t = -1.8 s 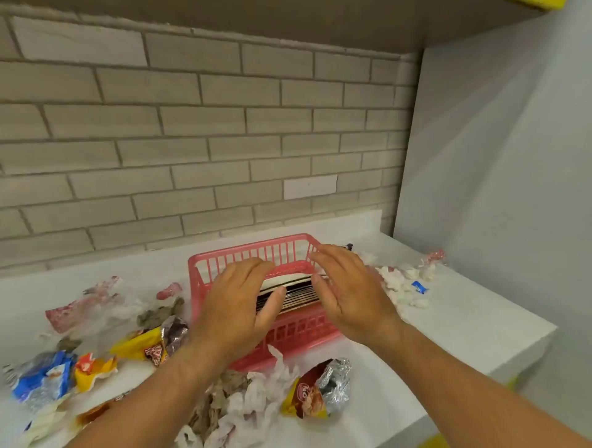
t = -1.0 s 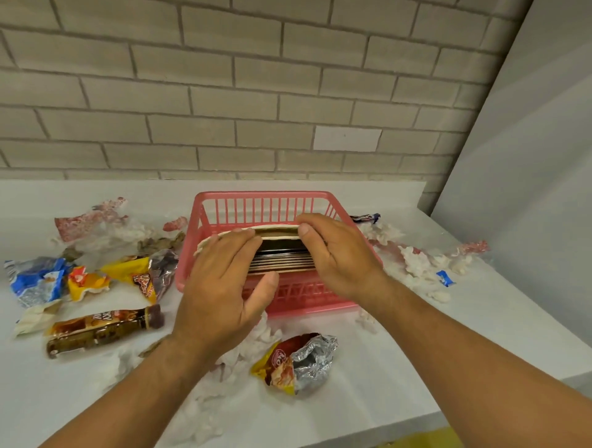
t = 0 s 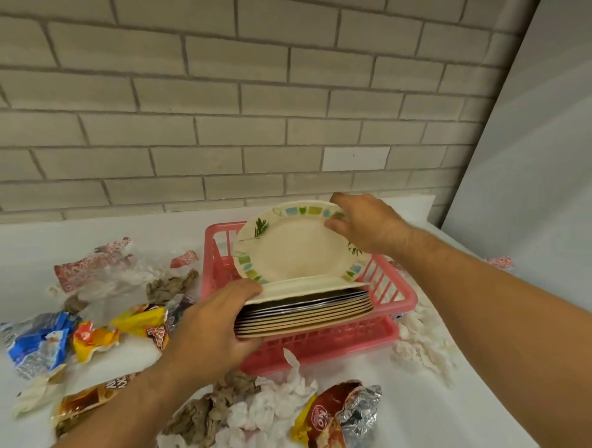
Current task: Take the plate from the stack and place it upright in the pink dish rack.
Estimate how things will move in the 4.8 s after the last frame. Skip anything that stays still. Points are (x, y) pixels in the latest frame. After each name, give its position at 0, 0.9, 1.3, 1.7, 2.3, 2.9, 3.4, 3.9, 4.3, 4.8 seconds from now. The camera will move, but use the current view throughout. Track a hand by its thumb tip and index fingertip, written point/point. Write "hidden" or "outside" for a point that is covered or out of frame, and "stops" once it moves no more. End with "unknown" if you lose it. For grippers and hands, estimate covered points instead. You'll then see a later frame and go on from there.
white leaf-patterned plate: (301, 246) (372, 231) (362, 242) (366, 241) (366, 245) (369, 246) (357, 238) stops
white leaf-patterned plate: (305, 288) (307, 286) (306, 287) (315, 262) (277, 256) (268, 268) (264, 267) (251, 256) (257, 248) (276, 234)
shiny steel plate: (303, 298) (306, 298) (305, 298) (309, 268) (266, 262) (254, 273) (255, 274) (260, 268) (271, 266) (266, 270)
tan plate: (305, 325) (311, 324) (311, 324) (303, 300) (245, 264) (237, 279) (232, 280) (220, 274) stops
left hand: (266, 334)/(264, 286) (265, 341)/(267, 291) (267, 341)/(266, 293) (256, 293)/(261, 269) (240, 215)/(258, 209) (233, 236)/(269, 210) (228, 237)/(264, 204) (234, 206)/(261, 197) (261, 206)/(269, 195) (256, 204)/(265, 216)
right hand: (326, 217)/(328, 209) (392, 224)/(394, 203) (381, 239)/(385, 219) (390, 240)/(392, 226) (393, 242)/(393, 233) (393, 243)/(395, 233) (304, 226)/(306, 211) (259, 233)/(259, 217) (279, 240)/(275, 233) (310, 209)/(309, 199)

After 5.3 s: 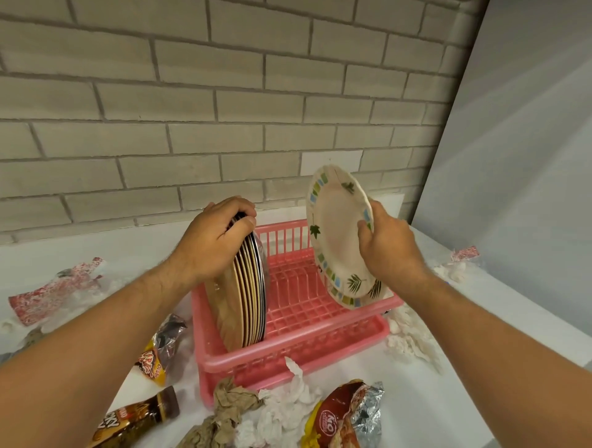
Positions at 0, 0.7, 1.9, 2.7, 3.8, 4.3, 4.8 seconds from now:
white leaf-patterned plate: (342, 233) (344, 250) (358, 239) stops
shiny steel plate: (263, 277) (264, 272) (261, 241) (328, 247) (329, 257) stops
shiny steel plate: hidden hidden (256, 279) (258, 276) (257, 275) (251, 277) (260, 254)
left hand: (249, 214)/(259, 213) (249, 214)/(253, 200) (243, 220)/(247, 206) (243, 219)/(242, 206) (241, 223)/(245, 212) (231, 222)/(242, 206) (225, 222)/(224, 209)
right hand: (362, 217)/(362, 189) (353, 241)/(368, 215) (265, 210)/(259, 204) (354, 235)/(345, 207) (322, 219)/(326, 226) (255, 242)/(252, 241) (277, 219)/(270, 219)

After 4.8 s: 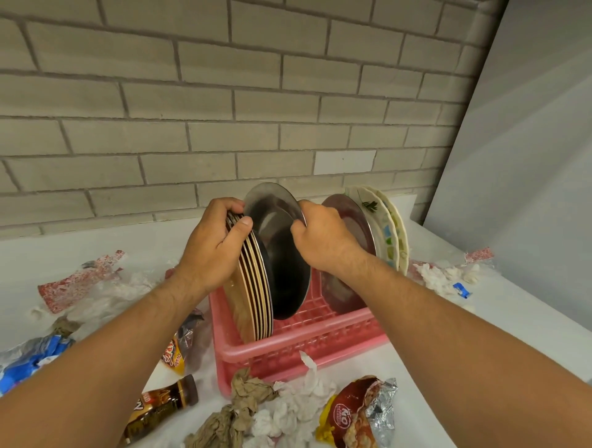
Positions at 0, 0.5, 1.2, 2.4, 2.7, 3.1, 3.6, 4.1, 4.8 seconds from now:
shiny steel plate: (279, 249) (269, 241) (319, 236) (335, 244) stops
shiny steel plate: hidden hidden (270, 270) (271, 273) (270, 275) (271, 265) (283, 248) (321, 236) (322, 258)
left hand: (246, 217)/(244, 205) (250, 218)/(246, 201) (253, 225)/(253, 207) (253, 228)/(253, 217) (256, 227)/(257, 216) (259, 226)/(264, 217) (256, 223)/(265, 217) (257, 227)/(262, 228) (256, 226)/(254, 207)
right hand: (295, 216)/(288, 216) (274, 200)/(272, 198) (342, 219)/(341, 206) (272, 242)/(269, 250) (269, 234)/(269, 257) (269, 230)/(274, 241) (290, 205)/(294, 198) (335, 191)/(335, 191) (345, 222)/(344, 218)

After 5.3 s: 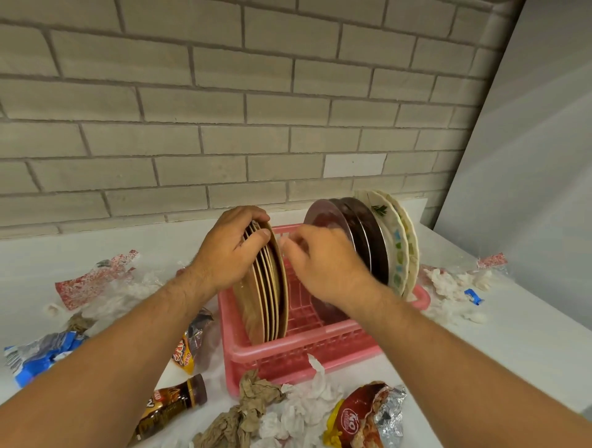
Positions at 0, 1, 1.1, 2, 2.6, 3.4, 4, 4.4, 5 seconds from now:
tan plate: (279, 275) (307, 244) (307, 253) (323, 266) (325, 265) (335, 226) stops
tan plate: hidden hidden hidden hidden (276, 279) (273, 283) (278, 241) (298, 238) (299, 266)
left hand: (265, 229)/(270, 218) (266, 233)/(263, 218) (264, 232)/(263, 217) (265, 233)/(265, 217) (265, 232)/(265, 217) (259, 232)/(266, 219) (262, 233)/(255, 215) stops
right hand: (278, 236)/(282, 241) (324, 238)/(319, 220) (322, 244)/(317, 227) (338, 243)/(332, 240) (352, 242)/(347, 239) (270, 255)/(263, 245) (298, 219)/(300, 200) (322, 224)/(314, 172) (309, 249)/(302, 213)

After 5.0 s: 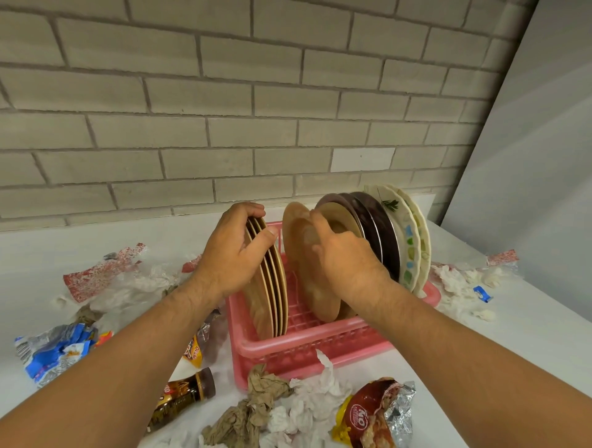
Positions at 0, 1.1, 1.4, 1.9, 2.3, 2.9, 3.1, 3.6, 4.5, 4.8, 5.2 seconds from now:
tan plate: (310, 261) (337, 221) stops
tan plate: (282, 277) (288, 282) (286, 276) (284, 264) (293, 217) (312, 267) (316, 268) (321, 286) stops
tan plate: hidden hidden hidden hidden hidden hidden (285, 278) (285, 278) (286, 252) (296, 219) (299, 266)
left hand: (272, 228)/(266, 209) (270, 227)/(269, 214) (267, 230)/(270, 211) (267, 227)/(265, 206) (271, 228)/(265, 210) (269, 229)/(263, 209) (271, 228)/(265, 210) (270, 228)/(262, 210) (255, 230)/(254, 212) stops
right hand: (319, 244)/(312, 207) (281, 242)/(277, 246) (278, 245)/(278, 252) (281, 220)/(283, 217) (306, 197)/(308, 178) (325, 252)/(317, 213) (321, 241)/(326, 222) (291, 231)/(289, 235) (294, 211)/(294, 206) (309, 188)/(310, 175) (312, 254)/(303, 215)

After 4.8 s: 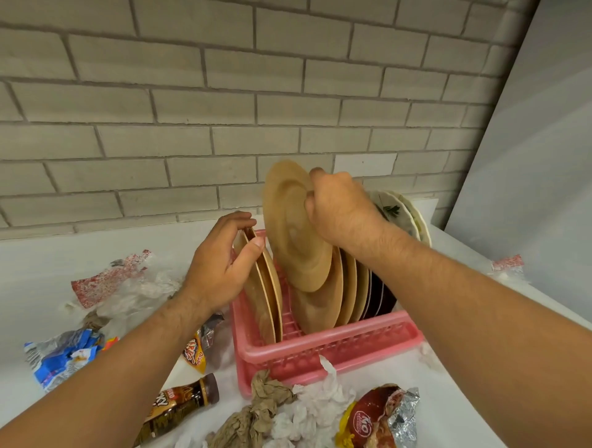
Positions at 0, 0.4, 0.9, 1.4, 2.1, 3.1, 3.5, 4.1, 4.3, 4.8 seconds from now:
tan plate: (298, 226) (300, 272) (305, 274) (317, 242) stops
tan plate: (272, 282) (273, 281) (279, 281) (279, 281) (285, 242) (290, 278) (300, 266) stops
tan plate: (257, 289) (258, 287) (262, 286) (261, 286) (249, 251) (249, 241) (262, 242) (270, 278) (273, 287) (277, 287)
left hand: (260, 237)/(258, 221) (260, 236)/(260, 219) (268, 235)/(264, 216) (259, 232)/(267, 217) (220, 210)/(223, 196) (226, 195)/(230, 181) (243, 202)/(251, 189) (264, 227)/(273, 212) (271, 238)/(287, 219) (285, 228)/(294, 213)
right hand: (310, 195)/(312, 183) (315, 260)/(305, 221) (318, 250)/(320, 237) (273, 252)/(277, 269) (299, 210)/(299, 203) (287, 223)/(293, 217) (259, 263)/(259, 224) (275, 284)/(272, 245) (280, 298)/(277, 283) (294, 279)/(296, 274)

